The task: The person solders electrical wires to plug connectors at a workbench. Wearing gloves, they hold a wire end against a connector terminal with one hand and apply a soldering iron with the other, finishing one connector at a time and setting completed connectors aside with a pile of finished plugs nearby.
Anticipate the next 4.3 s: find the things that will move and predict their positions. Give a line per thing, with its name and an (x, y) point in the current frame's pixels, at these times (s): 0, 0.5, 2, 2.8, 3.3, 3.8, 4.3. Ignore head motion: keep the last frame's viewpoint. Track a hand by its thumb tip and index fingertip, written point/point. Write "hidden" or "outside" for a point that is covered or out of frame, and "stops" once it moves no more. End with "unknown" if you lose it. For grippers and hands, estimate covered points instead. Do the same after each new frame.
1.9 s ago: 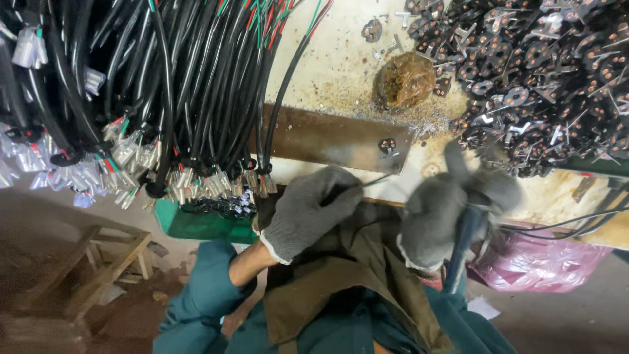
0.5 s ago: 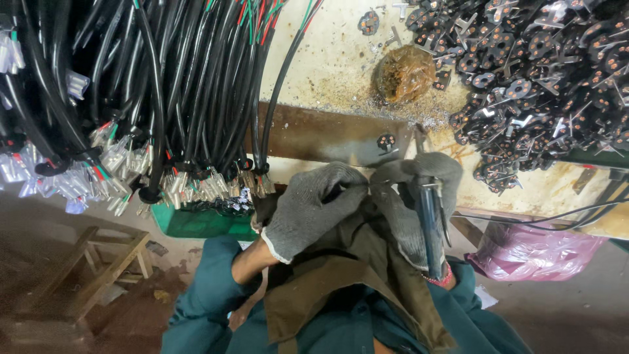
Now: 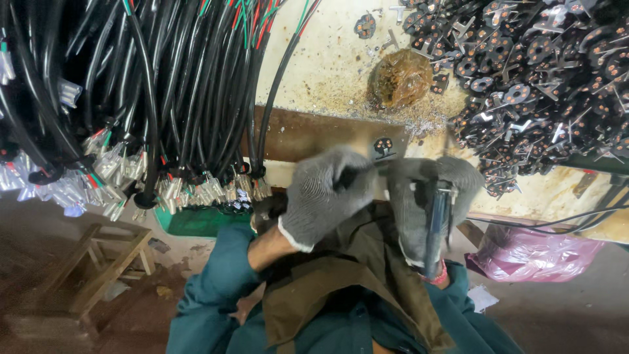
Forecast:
soldering iron with blue handle: (439, 211) (423, 202) (401, 226) (406, 222) (397, 225) (439, 217) (419, 228)
black cable with red and green wires: (371, 166) (364, 132) hidden hidden hidden hidden hidden
round black connector with copper contacts: (383, 147) (383, 147) (383, 147) (383, 147) (383, 147) (366, 149) (371, 154)
left hand: (371, 175)/(365, 167) (365, 137)/(355, 131) (360, 172)/(356, 159) (363, 168)/(361, 156) (362, 174)/(362, 159) (362, 165)/(361, 154) (366, 161)/(356, 160)
right hand: (401, 168)/(431, 162) (406, 170)/(424, 157) (380, 202)/(387, 195) (378, 199)/(384, 192) (376, 196)/(386, 192) (417, 191)/(423, 183) (392, 199)/(400, 186)

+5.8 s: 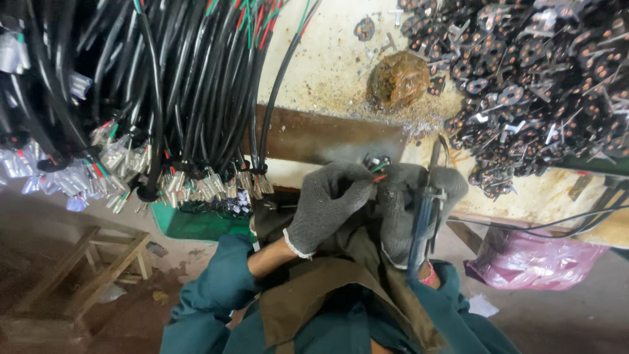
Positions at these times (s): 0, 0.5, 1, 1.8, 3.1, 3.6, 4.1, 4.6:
soldering iron with blue handle: (427, 208) (444, 209) (396, 200) (404, 204) (428, 225) (405, 227) stops
black cable with red and green wires: (371, 177) (371, 82) (355, 169) (377, 178) hidden hidden hidden hidden
round black connector with copper contacts: (379, 163) (364, 62) (363, 153) hidden (373, 156) stops
left hand: (366, 188)/(369, 183) (378, 89)/(370, 83) (360, 172)/(357, 164) (373, 176)/(372, 164) (364, 167)/(361, 156) (370, 166)/(362, 159) (367, 174)/(365, 162) (364, 173)/(362, 164)
right hand: (386, 186)/(427, 178) (412, 173)/(451, 169) (369, 177)/(385, 153) (372, 178)/(389, 157) (397, 180)/(395, 171) (382, 200)/(387, 197) (385, 198)/(392, 196) (383, 206)/(390, 197)

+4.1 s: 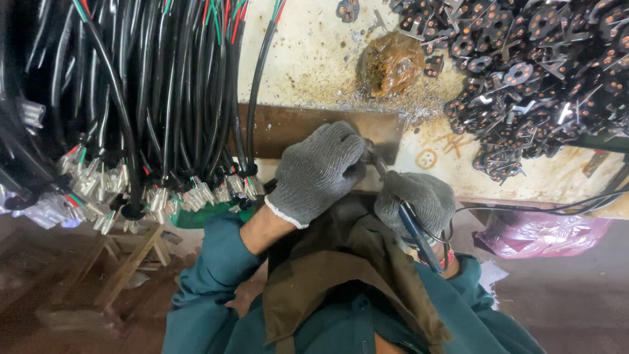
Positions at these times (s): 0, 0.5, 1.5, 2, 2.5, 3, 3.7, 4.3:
soldering iron with blue handle: (407, 214) (404, 215) (460, 252) (445, 168) (381, 191) (445, 242) (444, 188) (431, 182)
round black connector with copper contacts: (369, 146) (370, 146) (340, 143) (343, 137) (346, 141) (355, 144) (395, 212) hidden
left hand: (363, 162)/(360, 150) (360, 160)/(357, 152) (338, 152)/(338, 146) (335, 141)/(333, 142) (337, 149)/(336, 146) (351, 159)/(350, 146) (333, 207)/(339, 181) (256, 95)/(244, 62)
right hand: (383, 184)/(390, 183) (381, 194)/(388, 185) (410, 170)/(427, 159) (427, 89)/(452, 89) (375, 173)/(365, 153) (410, 167)/(420, 150) (406, 151)/(437, 143) (402, 144)/(403, 120)

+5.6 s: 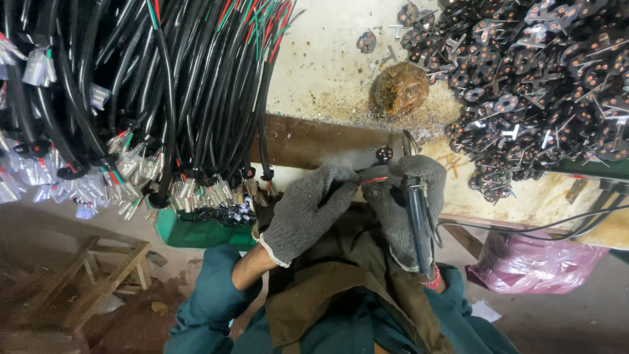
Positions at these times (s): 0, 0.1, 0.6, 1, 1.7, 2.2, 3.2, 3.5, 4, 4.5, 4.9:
soldering iron with blue handle: (416, 208) (418, 211) (419, 225) (432, 211) (447, 208) (408, 208) (406, 201) (418, 209) (415, 224) (416, 226) (408, 229)
black cable with red and green wires: (354, 182) (351, 180) (359, 179) (367, 181) (381, 182) (363, 116) (358, 112) hidden hidden hidden hidden
round black connector with copper contacts: (384, 153) (384, 153) (384, 153) (384, 153) (384, 153) (382, 156) (370, 159) stops
left hand: (350, 191)/(352, 181) (348, 184)/(348, 178) (357, 189)/(354, 180) (363, 187)/(360, 175) (379, 191)/(377, 182) (375, 118)/(363, 113) (360, 117)/(353, 115) (357, 172)/(349, 165) (362, 172)/(356, 164) (364, 175)/(355, 170) (366, 180)/(360, 165)
right hand: (368, 189)/(402, 170) (371, 188)/(400, 177) (375, 192)/(393, 175) (381, 193)/(418, 165) (395, 190)/(409, 182) (376, 169)/(402, 157) (368, 170)/(387, 156) (387, 180)/(399, 156) (391, 207)/(395, 192) (392, 206)/(398, 193) (385, 208)/(394, 196)

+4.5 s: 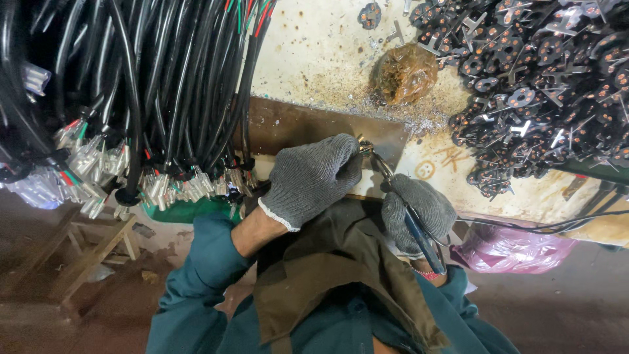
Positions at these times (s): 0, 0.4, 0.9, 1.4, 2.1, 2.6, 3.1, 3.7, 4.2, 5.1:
soldering iron with blue handle: (410, 216) (402, 221) (408, 217) (395, 219) (407, 209) (423, 212) (400, 215) (424, 205) (418, 225) (437, 201)
black cable with red and green wires: hidden hidden hidden hidden hidden hidden hidden (360, 165) (366, 173) (372, 60)
round black connector with copper contacts: (366, 148) (366, 148) (366, 148) (366, 148) (366, 148) (366, 148) (369, 144) (361, 142) (368, 163) (360, 32)
left hand: (359, 162)/(349, 156) (360, 167)/(354, 150) (365, 161)/(364, 147) (360, 170)/(362, 156) (364, 162)/(358, 154) (361, 156)/(355, 151) (367, 152)/(355, 151) (360, 177)/(359, 164) (361, 192)/(362, 182) (375, 81)/(368, 75)
right hand: (385, 195)/(394, 181) (379, 197)/(390, 186) (384, 193)/(394, 180) (370, 224)/(382, 191) (386, 191)/(390, 175) (391, 183)/(394, 176) (363, 195)/(367, 182) (378, 179)/(394, 171) (390, 182)/(399, 170) (405, 162)/(446, 159)

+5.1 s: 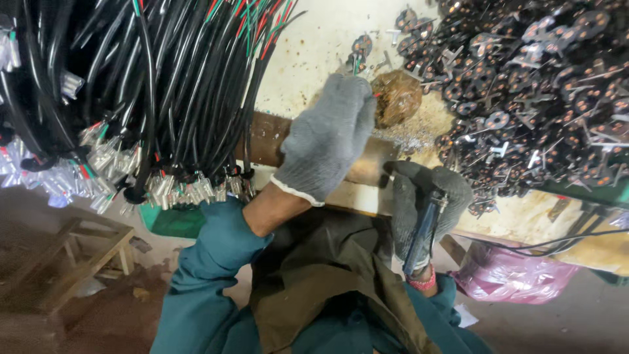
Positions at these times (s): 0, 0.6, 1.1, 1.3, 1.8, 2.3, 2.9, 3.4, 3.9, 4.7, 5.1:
soldering iron with blue handle: (428, 218) (394, 216) (398, 216) (395, 212) (396, 214) (419, 231) (388, 239) (394, 237) (415, 231) (389, 237) (393, 240)
black cable with red and green wires: (366, 87) (359, 195) (361, 171) (370, 186) hidden hidden hidden hidden hidden hidden hidden
round black connector with copper contacts: (355, 62) (359, 169) (363, 167) (365, 162) (366, 168) stops
left hand: (368, 105)/(362, 100) (352, 196)/(346, 192) (353, 174)/(350, 164) (361, 189)/(358, 175) (358, 175)/(355, 164) (359, 176)/(354, 168) (358, 189)/(362, 173) stops
right hand: (398, 181)/(435, 179) (371, 188)/(380, 166) (369, 178)/(376, 163) (365, 186)/(380, 165) (367, 183)/(373, 159) (380, 198)/(392, 180) (368, 225)/(378, 209) (371, 209)/(376, 203) (397, 200)/(402, 194) (376, 212)/(383, 206) (368, 224)/(379, 209)

